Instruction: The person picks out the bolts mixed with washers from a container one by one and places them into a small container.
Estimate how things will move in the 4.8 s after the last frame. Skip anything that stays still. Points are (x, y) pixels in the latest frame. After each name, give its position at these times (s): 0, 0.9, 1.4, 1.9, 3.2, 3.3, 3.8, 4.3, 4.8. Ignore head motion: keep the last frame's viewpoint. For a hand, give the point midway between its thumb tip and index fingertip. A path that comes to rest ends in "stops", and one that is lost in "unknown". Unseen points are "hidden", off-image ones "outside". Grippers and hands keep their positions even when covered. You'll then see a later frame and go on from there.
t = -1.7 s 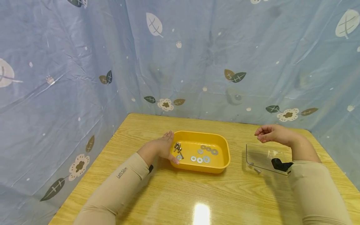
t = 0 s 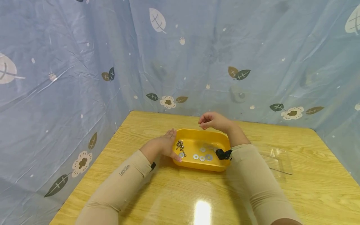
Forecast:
right hand: (200, 125) (188, 139) (185, 144) (186, 146) (184, 148) stops

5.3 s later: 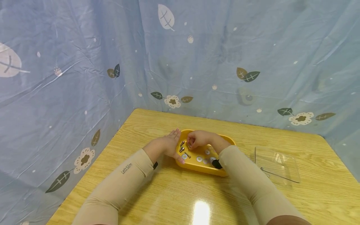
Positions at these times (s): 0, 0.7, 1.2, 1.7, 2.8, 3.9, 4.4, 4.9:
silver hex bolt: (190, 145) (203, 137) (218, 135) (239, 133) (282, 145) (281, 154) (281, 156) (285, 183)
right hand: (191, 147) (202, 140) (217, 137) (236, 135) (278, 144) (277, 155) (277, 154) (277, 150)

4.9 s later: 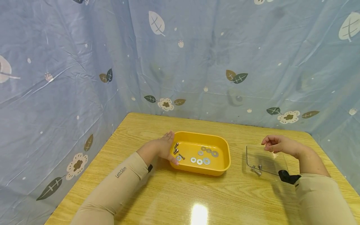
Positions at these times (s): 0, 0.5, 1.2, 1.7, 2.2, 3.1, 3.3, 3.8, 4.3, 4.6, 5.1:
slim silver bolt: (182, 156) (182, 156) (182, 156) (182, 156) (182, 156) (182, 156) (182, 156) (181, 157) (182, 154) (181, 153) (183, 149)
right hand: (266, 148) (252, 133) (217, 132) (199, 134) (189, 141) (184, 151) (184, 152) (182, 155) (182, 157) (183, 156) (184, 151)

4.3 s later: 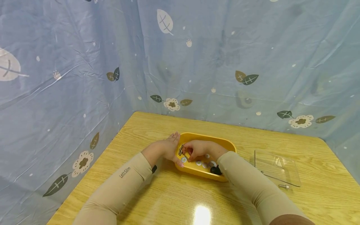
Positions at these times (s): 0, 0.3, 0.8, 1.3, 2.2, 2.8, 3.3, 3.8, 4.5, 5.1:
slim silver bolt: (187, 156) (187, 155) (188, 151) (193, 144) (215, 136) (250, 138) (271, 145) (273, 151) (271, 155) (271, 157)
right hand: (187, 159) (188, 158) (190, 153) (194, 147) (216, 139) (252, 140) (273, 146) (275, 152) (275, 157) (274, 158)

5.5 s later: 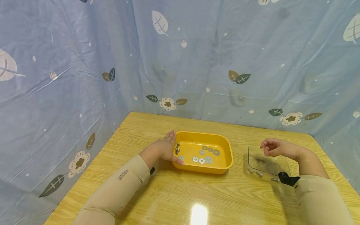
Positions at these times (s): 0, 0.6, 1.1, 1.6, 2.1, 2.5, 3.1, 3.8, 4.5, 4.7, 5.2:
short silver bolt: (178, 145) (178, 145) (178, 145) (178, 145) (178, 145) (178, 145) (178, 145) (178, 144) (185, 145) stops
right hand: (266, 152) (254, 136) (231, 129) (208, 130) (193, 135) (189, 137) (182, 141) (182, 148) (189, 147) stops

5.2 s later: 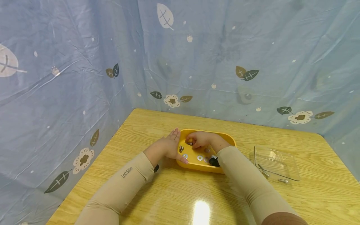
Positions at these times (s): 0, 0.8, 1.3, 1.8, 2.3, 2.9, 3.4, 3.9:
short silver bolt: (191, 144) (190, 145) (183, 144) (183, 144) (183, 144) (183, 144) (184, 144) (190, 137)

